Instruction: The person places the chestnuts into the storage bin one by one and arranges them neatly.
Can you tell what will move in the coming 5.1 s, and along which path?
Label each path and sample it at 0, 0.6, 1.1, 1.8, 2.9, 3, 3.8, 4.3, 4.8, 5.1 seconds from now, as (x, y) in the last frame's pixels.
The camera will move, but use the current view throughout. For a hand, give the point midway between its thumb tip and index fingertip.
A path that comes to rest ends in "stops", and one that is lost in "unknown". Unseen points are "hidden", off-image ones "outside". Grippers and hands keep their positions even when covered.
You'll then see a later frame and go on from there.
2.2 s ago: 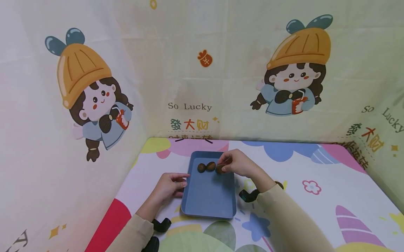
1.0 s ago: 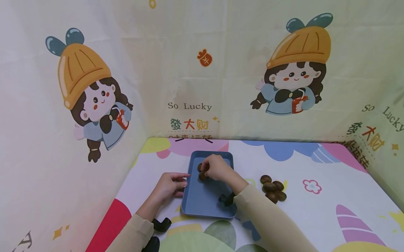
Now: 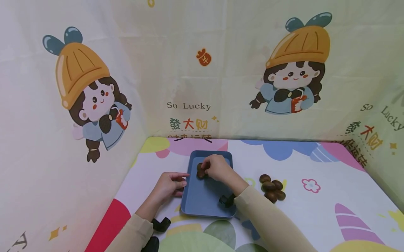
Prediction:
brown chestnut: (265, 179) (265, 179) (265, 179) (265, 179) (265, 179) (265, 179) (264, 177) (261, 171) (250, 170) (242, 168)
right hand: (203, 171) (207, 167) (217, 162) (238, 163) (264, 176) (265, 177) (264, 177) (260, 171) (249, 170) (240, 168)

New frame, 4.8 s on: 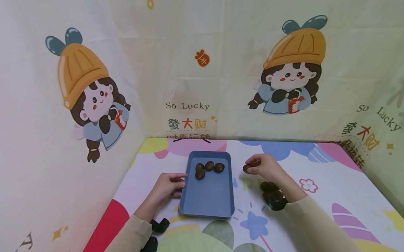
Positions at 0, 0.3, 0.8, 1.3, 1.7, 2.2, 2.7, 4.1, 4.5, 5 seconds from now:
brown chestnut: (247, 169) (239, 167) (227, 167) (214, 169) (211, 170) (209, 174) stops
right hand: (246, 169) (238, 167) (225, 167) (213, 170) (210, 172) (207, 177) (207, 176) (220, 163) (230, 163) (245, 166)

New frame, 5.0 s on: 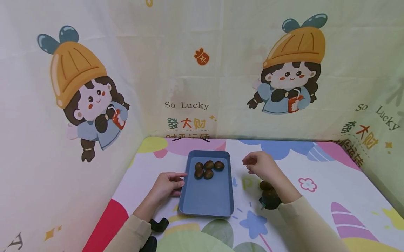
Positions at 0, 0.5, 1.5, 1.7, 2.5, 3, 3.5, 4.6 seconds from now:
brown chestnut: (275, 184) (275, 184) (274, 183) (274, 183) (269, 174) (254, 172) (240, 169) (222, 167)
right hand: (245, 166) (262, 171) (275, 184) (275, 185) (270, 177) (255, 174) (240, 170) (220, 169)

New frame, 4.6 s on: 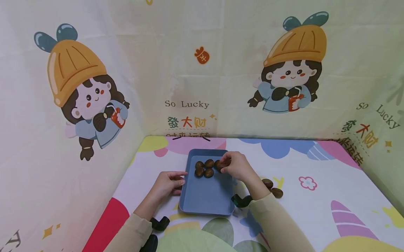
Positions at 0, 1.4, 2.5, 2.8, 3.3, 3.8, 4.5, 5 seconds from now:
right hand: (221, 169) (218, 173) (221, 165) (220, 159) (218, 159) (220, 159) (238, 162) (257, 173)

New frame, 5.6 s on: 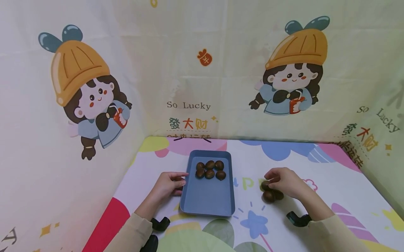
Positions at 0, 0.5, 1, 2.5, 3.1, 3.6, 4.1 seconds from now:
brown chestnut: (266, 185) (267, 186) (268, 178) (221, 164) (205, 171) (202, 179) (201, 181)
right hand: (268, 185) (269, 188) (270, 180) (221, 165) (204, 173) (201, 180) (200, 182)

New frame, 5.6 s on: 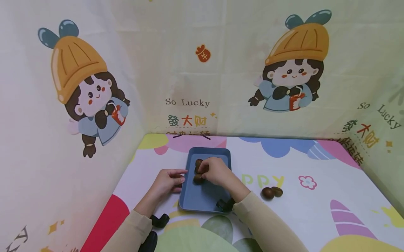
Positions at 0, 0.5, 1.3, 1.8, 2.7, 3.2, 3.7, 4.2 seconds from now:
brown chestnut: (267, 193) (267, 193) (267, 193) (267, 193) (267, 194) (260, 185) (243, 179) (228, 175)
right hand: (200, 176) (214, 170) (250, 176) (265, 186) (265, 194) (258, 186) (243, 178) (227, 175)

